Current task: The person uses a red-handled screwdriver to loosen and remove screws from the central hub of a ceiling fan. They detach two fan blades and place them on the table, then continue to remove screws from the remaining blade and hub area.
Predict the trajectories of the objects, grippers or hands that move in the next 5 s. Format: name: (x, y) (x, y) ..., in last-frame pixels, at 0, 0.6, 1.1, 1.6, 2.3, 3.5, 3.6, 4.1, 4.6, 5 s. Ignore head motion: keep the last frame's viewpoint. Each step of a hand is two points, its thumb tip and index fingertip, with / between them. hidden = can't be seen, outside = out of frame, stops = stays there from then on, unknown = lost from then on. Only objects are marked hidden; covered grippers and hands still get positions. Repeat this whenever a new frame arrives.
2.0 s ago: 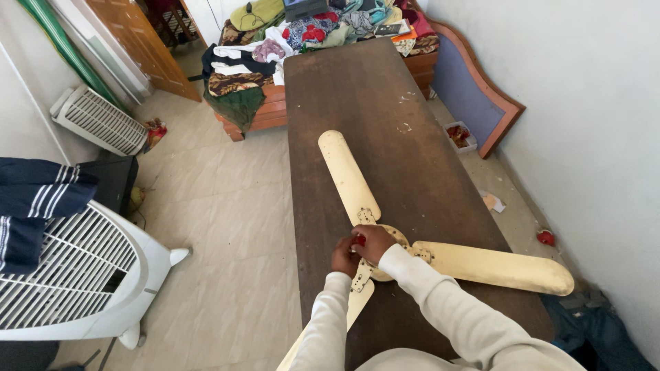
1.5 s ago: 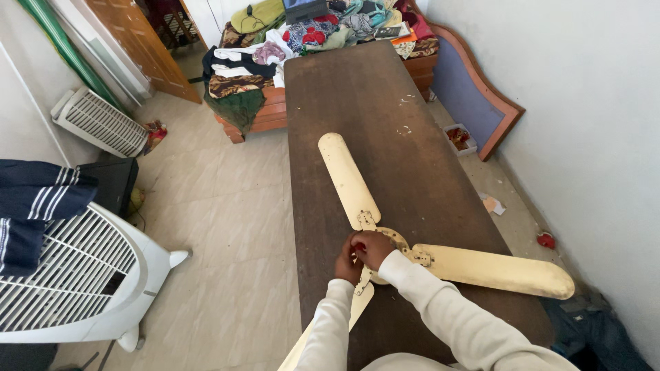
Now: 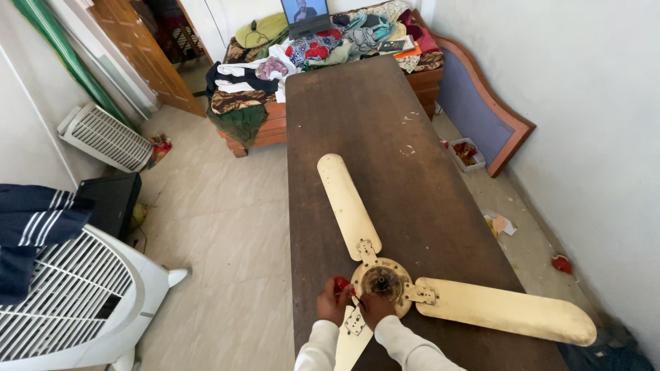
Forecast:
red-handled screwdriver: (346, 289) (343, 291) (347, 292) (356, 294) hidden (362, 297) (364, 292) hidden hidden hidden
left hand: (350, 284)/(341, 279) (332, 287)/(328, 268) (343, 283)/(334, 277) (357, 284)/(353, 272) (362, 293)/(363, 278) (370, 290)/(373, 273) (376, 290)/(367, 278) (365, 293)/(365, 281) (356, 289)/(353, 265) (357, 289)/(359, 266)

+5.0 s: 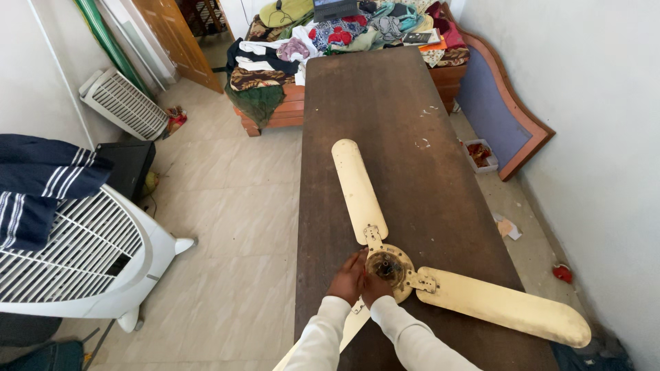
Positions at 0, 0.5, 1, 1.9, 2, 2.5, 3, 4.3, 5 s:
red-handled screwdriver: hidden (364, 270) (360, 273) (351, 280) (348, 277) (336, 288) (336, 325) hidden hidden
cream fan blade: (349, 330) (349, 330) (349, 330) (349, 330) (349, 330) (349, 330) (349, 330) (294, 346) (290, 298)
left hand: (362, 271)/(366, 250) (378, 269)/(361, 266) (368, 269)/(367, 249) (352, 270)/(346, 266) (344, 270)/(340, 264) (314, 280)/(315, 276) (322, 292)/(322, 289) (330, 357)/(319, 302) (295, 320)/(298, 290)
right hand: (362, 279)/(363, 283) (362, 280)/(367, 277) (361, 278)/(363, 281) (360, 282)/(361, 281) (362, 282)/(361, 282) (366, 292)/(367, 287) (388, 315)/(391, 308) (385, 314)/(388, 305) (330, 336)/(342, 321)

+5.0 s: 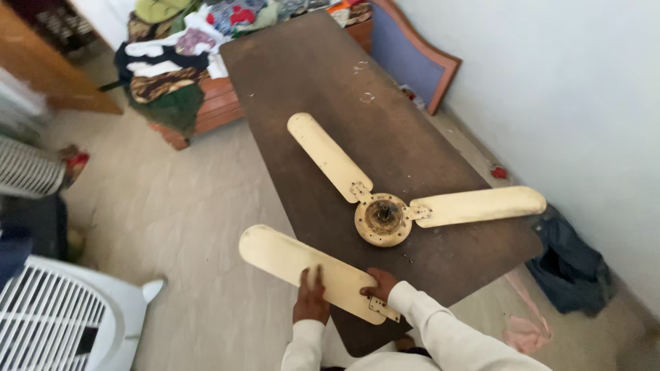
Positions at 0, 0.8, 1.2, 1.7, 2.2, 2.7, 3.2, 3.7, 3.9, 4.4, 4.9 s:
red-handled screwdriver: hidden (339, 321) (395, 317) (443, 283) (454, 214) (436, 176) (417, 167) (429, 190) (436, 217) (414, 223) (425, 186)
cream fan blade: (315, 272) (349, 277) (437, 271) (487, 224) (478, 135) (454, 110) (425, 108) (422, 115) stops
left hand: (322, 292)/(316, 263) (357, 317)/(354, 302) (415, 314)/(410, 286) (462, 277)/(448, 256) (468, 207)/(452, 191) (446, 174)/(432, 164) (424, 165)/(410, 155) (433, 183)/(425, 176) (442, 209)/(434, 201) (407, 213)/(399, 205) (432, 182)/(418, 179)
right hand: (360, 291)/(363, 275) (373, 318)/(379, 318) (438, 313)/(431, 315) (487, 274)/(478, 278) (484, 195)/(478, 200) (458, 158)/(455, 163) (434, 149)/(437, 149) (448, 166)/(444, 167) (443, 217)/(436, 190) (436, 212)/(432, 205) (426, 197)/(418, 182)

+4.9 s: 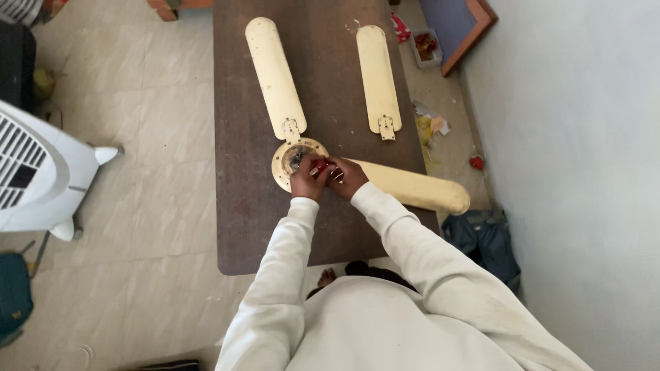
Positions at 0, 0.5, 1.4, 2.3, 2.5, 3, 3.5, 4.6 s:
left hand: (332, 166)/(320, 157) (320, 158)/(317, 147) (320, 161)/(320, 152) (321, 170)/(311, 142) (319, 173)/(317, 164) (318, 174)/(318, 161) (313, 167)/(314, 163) (316, 168)/(316, 160)
right hand: (327, 179)/(326, 159) (321, 165)/(322, 157) (324, 158)/(326, 148) (310, 171)/(307, 156) (309, 158)/(320, 151) (310, 170)/(308, 169) (306, 167)/(312, 167) (313, 163)/(310, 162)

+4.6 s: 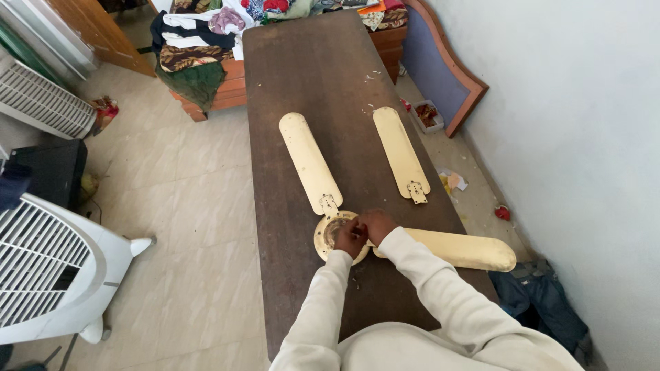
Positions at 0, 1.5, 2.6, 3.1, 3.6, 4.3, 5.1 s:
red-handled screwdriver: (362, 229) (365, 223) (365, 221) (367, 224) (367, 221) (362, 225) (346, 241)
left hand: (366, 229)/(364, 222) (366, 232)/(367, 222) (366, 229)/(363, 217) (367, 230)/(364, 217) (368, 230)/(364, 213) (373, 229)/(358, 219) (350, 235)/(336, 223)
right hand: (364, 225)/(359, 224) (363, 225)/(366, 221) (364, 223)/(363, 218) (366, 222)/(362, 219) (368, 218)/(360, 214) (363, 241)/(364, 234) (364, 248)/(364, 242)

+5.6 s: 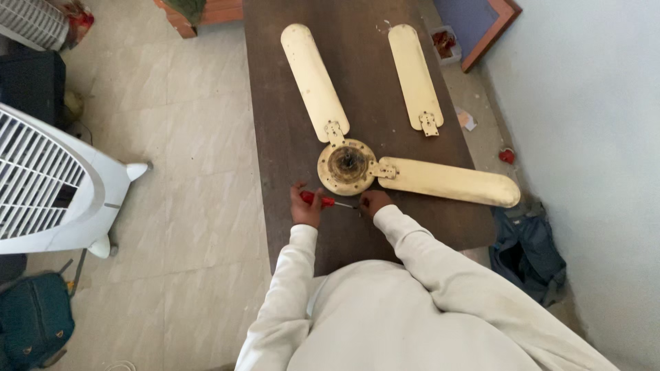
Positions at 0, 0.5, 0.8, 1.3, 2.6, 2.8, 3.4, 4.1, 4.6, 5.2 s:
red-handled screwdriver: (326, 201) (328, 209) (334, 197) (369, 153) hidden hidden (382, 153) (378, 156) hidden hidden
left hand: (320, 191)/(304, 185) (326, 200)/(311, 193) (335, 191)/(322, 182) (383, 148)/(367, 140) (381, 148)/(388, 136) (376, 150)/(385, 143) (391, 144)/(371, 150) (386, 158)/(374, 150) (377, 159)/(387, 146) (378, 162)/(387, 146)
right hand: (361, 205)/(362, 201) (361, 220)/(363, 214) (369, 209)/(371, 203) (371, 169)/(369, 162) (370, 162)/(368, 158) (370, 159)/(369, 144) (366, 163)/(369, 158) (365, 162)/(368, 156) (364, 157)/(363, 150) (367, 162)/(368, 157)

